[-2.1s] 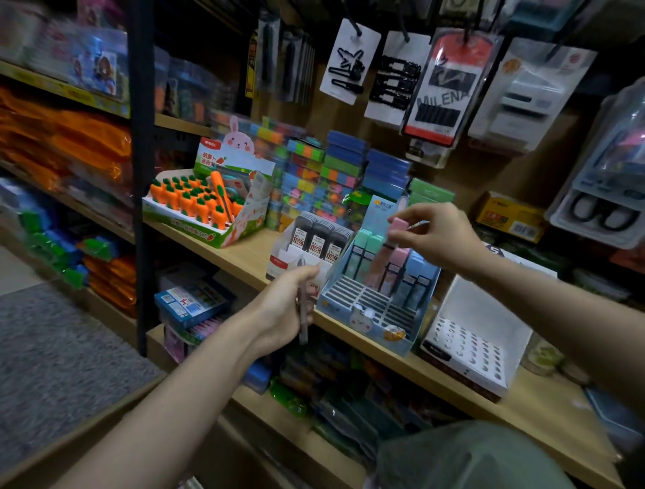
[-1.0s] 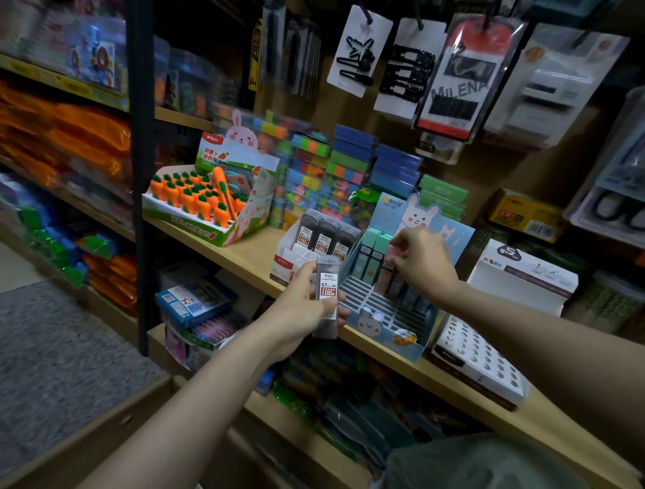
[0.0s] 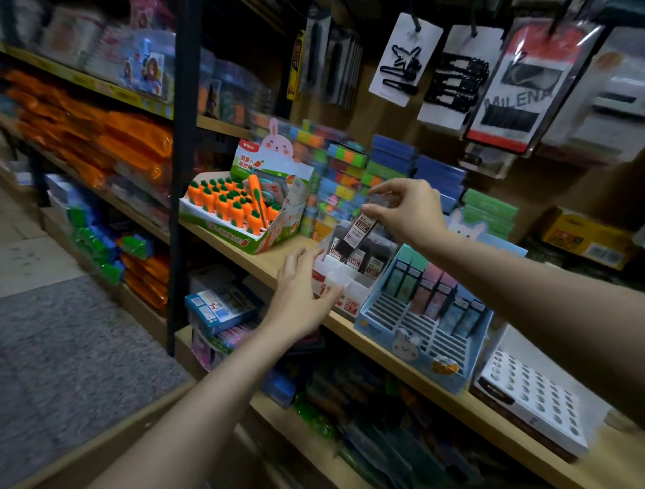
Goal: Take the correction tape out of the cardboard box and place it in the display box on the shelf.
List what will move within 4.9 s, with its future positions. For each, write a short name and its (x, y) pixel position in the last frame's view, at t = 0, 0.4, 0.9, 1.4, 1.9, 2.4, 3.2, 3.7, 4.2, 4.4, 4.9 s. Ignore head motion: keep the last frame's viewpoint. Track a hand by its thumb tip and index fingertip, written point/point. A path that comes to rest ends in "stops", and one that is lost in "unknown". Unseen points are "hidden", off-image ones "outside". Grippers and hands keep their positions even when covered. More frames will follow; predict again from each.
grey labelled refill case: (358, 231) (343, 241) (337, 251) stops
left hand: (340, 281)/(326, 245) (333, 287)/(320, 249) (332, 288)/(318, 248) (335, 294)/(317, 248) (335, 297)/(315, 248) (308, 335)/(310, 305) outside outside outside outside outside
right hand: (360, 204)/(366, 192) (343, 214)/(352, 198) (338, 231)/(343, 222) (339, 231)/(344, 225) (336, 227)/(341, 227) (335, 251)/(330, 246) outside outside outside outside outside

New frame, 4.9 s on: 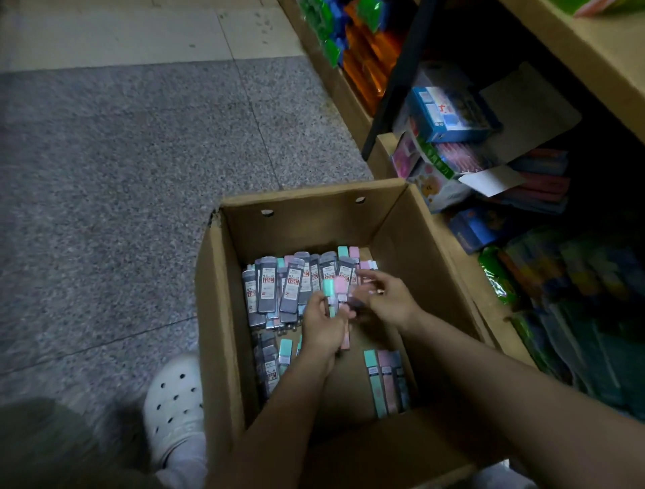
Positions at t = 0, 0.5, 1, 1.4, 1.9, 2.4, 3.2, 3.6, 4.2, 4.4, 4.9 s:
mint green slim refill case: (330, 302) (313, 292) (358, 236) (621, 129) outside outside outside outside outside outside outside
pink slim refill case: (342, 311) (325, 295) (370, 240) (634, 144) outside outside outside hidden outside outside outside
grey labelled refill case: (346, 273) (346, 279) (388, 250) outside hidden outside outside stops
left hand: (344, 305)/(337, 290) (328, 295)/(322, 286) (373, 237)/(365, 224) (608, 149)/(630, 123) outside outside outside outside outside outside outside
right hand: (352, 291)/(353, 274) (337, 282)/(352, 273) (383, 256)/(405, 210) outside unknown

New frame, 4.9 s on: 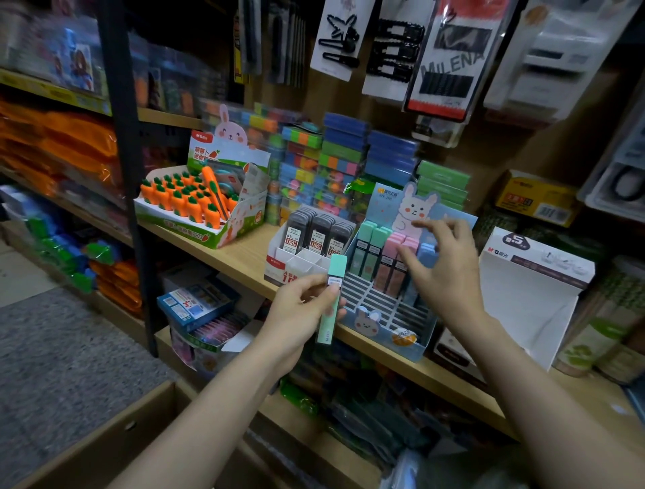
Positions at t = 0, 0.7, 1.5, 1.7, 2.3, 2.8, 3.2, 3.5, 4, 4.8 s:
mint green slim refill case: (331, 298) (373, 233) (366, 256) (366, 262) (372, 251) stops
pink slim refill case: (401, 267) (389, 276) stops
mint green slim refill case: hidden hidden hidden hidden hidden hidden outside outside outside (232, 353)
grey labelled refill case: hidden hidden hidden hidden hidden outside outside outside outside (304, 338)
left hand: (337, 286)/(341, 273) (335, 303)/(336, 266) (328, 330)/(342, 296) (325, 332)/(342, 295) (271, 370)/(279, 360) outside outside outside outside (249, 330)/(248, 285)
right hand: (400, 246)/(411, 226) (386, 213)/(391, 193) (366, 232)/(369, 222) (363, 241)/(370, 231) (303, 306)/(305, 301) outside outside outside outside/(178, 473) (300, 336)/(299, 295)

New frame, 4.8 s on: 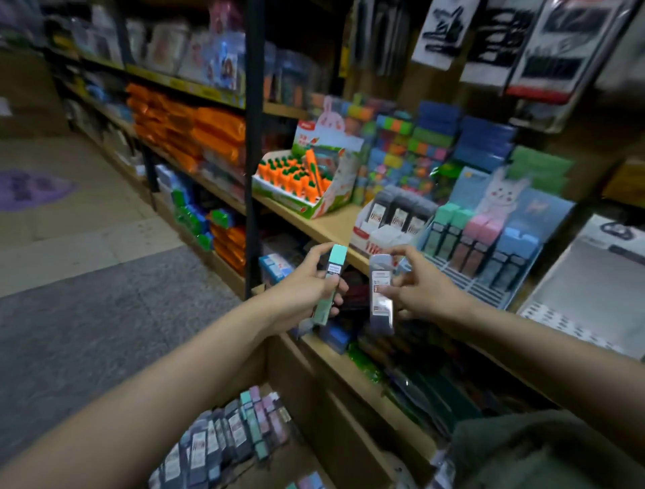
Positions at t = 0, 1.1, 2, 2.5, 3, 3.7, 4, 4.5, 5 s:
mint green slim refill case: (330, 284) (341, 247) (465, 211) (454, 233) (449, 236) stops
grey labelled refill case: (381, 293) (377, 211) stops
left hand: (338, 278)/(340, 245) (343, 239)/(346, 227) (402, 268)/(407, 236) (398, 293)/(415, 262) (399, 294)/(417, 265) (398, 294)/(418, 264) (394, 290)/(409, 265) (248, 409)/(255, 415) outside
right hand: (379, 290)/(381, 257) (380, 207)/(387, 187) (467, 189)/(484, 173) (453, 218)/(468, 206) (449, 213)/(460, 205) (450, 226)/(462, 217) (436, 223)/(452, 200) (301, 384)/(294, 383) (277, 473)/(282, 451)

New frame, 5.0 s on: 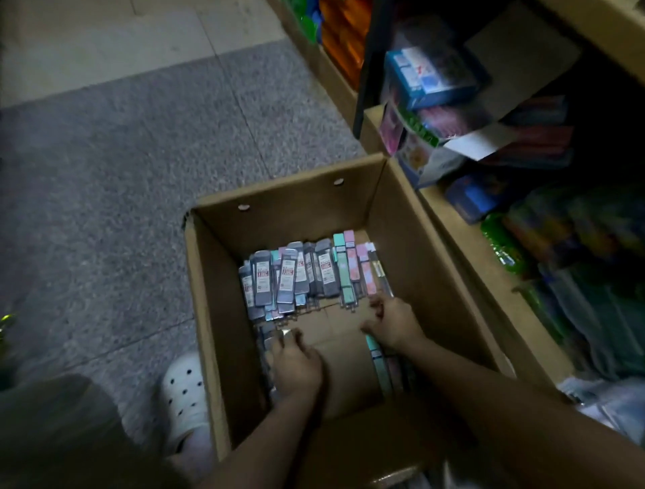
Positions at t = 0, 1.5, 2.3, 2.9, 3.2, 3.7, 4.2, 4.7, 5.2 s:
mint green slim refill case: hidden (322, 331) (518, 220) hidden hidden outside outside outside outside
grey labelled refill case: (281, 348) (317, 343) (415, 185) outside outside outside outside outside outside
left hand: (305, 345)/(299, 330) (333, 348)/(312, 337) (437, 186)/(474, 127) outside outside outside outside outside outside
right hand: (361, 324)/(369, 305) (330, 332)/(326, 334) (515, 180)/(531, 129) unknown

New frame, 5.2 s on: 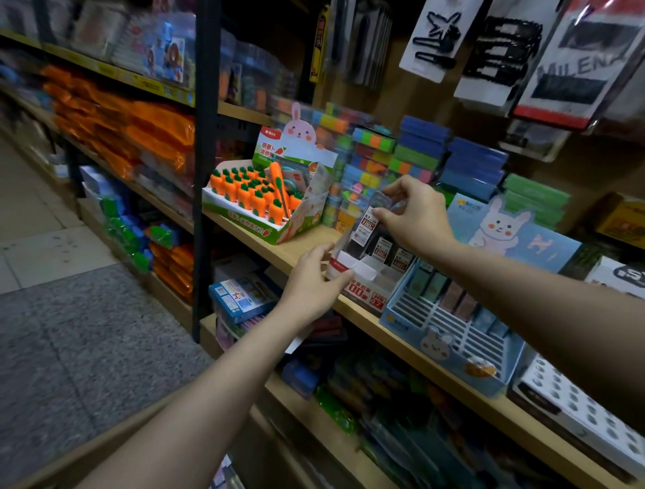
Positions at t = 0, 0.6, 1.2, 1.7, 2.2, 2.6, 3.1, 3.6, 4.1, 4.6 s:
grey labelled refill case: (364, 230) (353, 246) (358, 248) stops
left hand: (352, 269)/(334, 241) (348, 275)/(336, 242) (235, 450)/(241, 450) outside outside outside outside outside outside outside
right hand: (373, 206)/(382, 195) (366, 234)/(368, 204) (274, 443)/(271, 443) outside outside outside outside/(207, 481) outside outside outside/(172, 487)

